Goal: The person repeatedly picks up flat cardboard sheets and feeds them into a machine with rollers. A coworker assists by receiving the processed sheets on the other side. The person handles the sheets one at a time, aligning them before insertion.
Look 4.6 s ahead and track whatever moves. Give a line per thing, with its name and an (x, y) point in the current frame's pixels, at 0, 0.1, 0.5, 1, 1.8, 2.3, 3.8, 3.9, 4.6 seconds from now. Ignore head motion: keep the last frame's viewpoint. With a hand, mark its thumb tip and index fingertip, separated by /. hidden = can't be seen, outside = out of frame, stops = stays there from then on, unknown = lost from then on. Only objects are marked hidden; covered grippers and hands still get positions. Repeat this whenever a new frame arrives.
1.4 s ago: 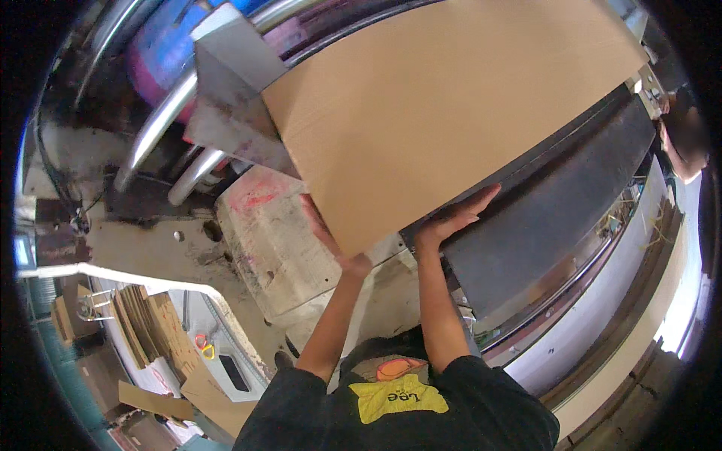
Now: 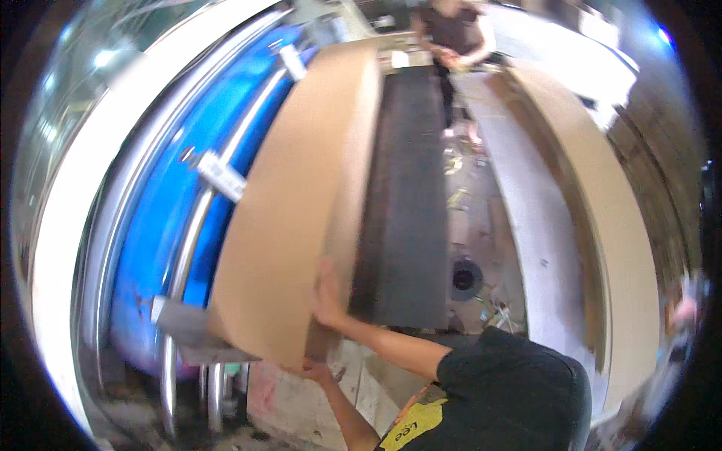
bundle of long brown cardboard sheets: (613, 203) (613, 203) (613, 203) (614, 253) (609, 231) (591, 246) (540, 236) (530, 236) (500, 262)
left hand: (288, 366)/(270, 364) (279, 362)/(263, 359) (281, 349)/(260, 347) (302, 316)/(283, 310) (453, 322)/(454, 315) (540, 332)/(534, 321) (463, 362)/(468, 361) (456, 360)/(462, 361) (439, 374)/(448, 369)
right hand: (305, 287)/(319, 259) (315, 289)/(328, 259) (549, 309)/(547, 301) (617, 388)/(609, 393) (612, 349)/(605, 343) (540, 358)/(532, 360) (572, 373)/(564, 372) (570, 372)/(562, 372) (511, 425)/(554, 396)

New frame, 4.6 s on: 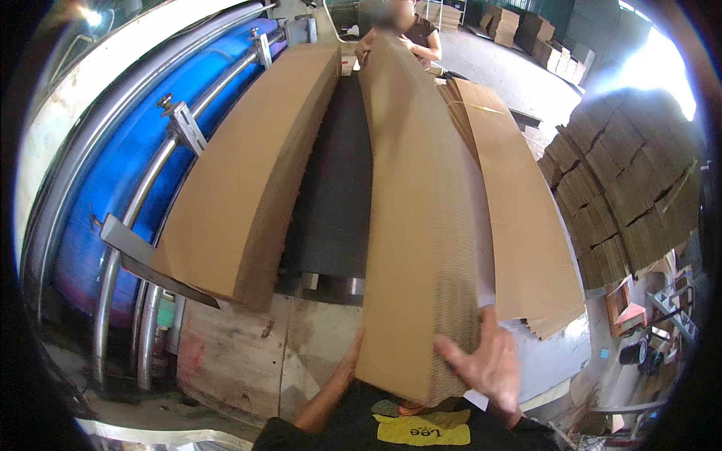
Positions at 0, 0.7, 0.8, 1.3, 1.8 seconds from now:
bundle of long brown cardboard sheets: (417, 214) (346, 210) (338, 212) (292, 276) (310, 267)
left hand: (364, 330)/(374, 331) (273, 364)/(273, 349) (266, 369)/(264, 352) (334, 405)/(258, 394) (346, 372)/(277, 388)
right hand: (437, 341)/(481, 321) (277, 395)/(262, 337) (276, 396)/(262, 341) (288, 364)/(260, 324) (302, 298)/(276, 267)

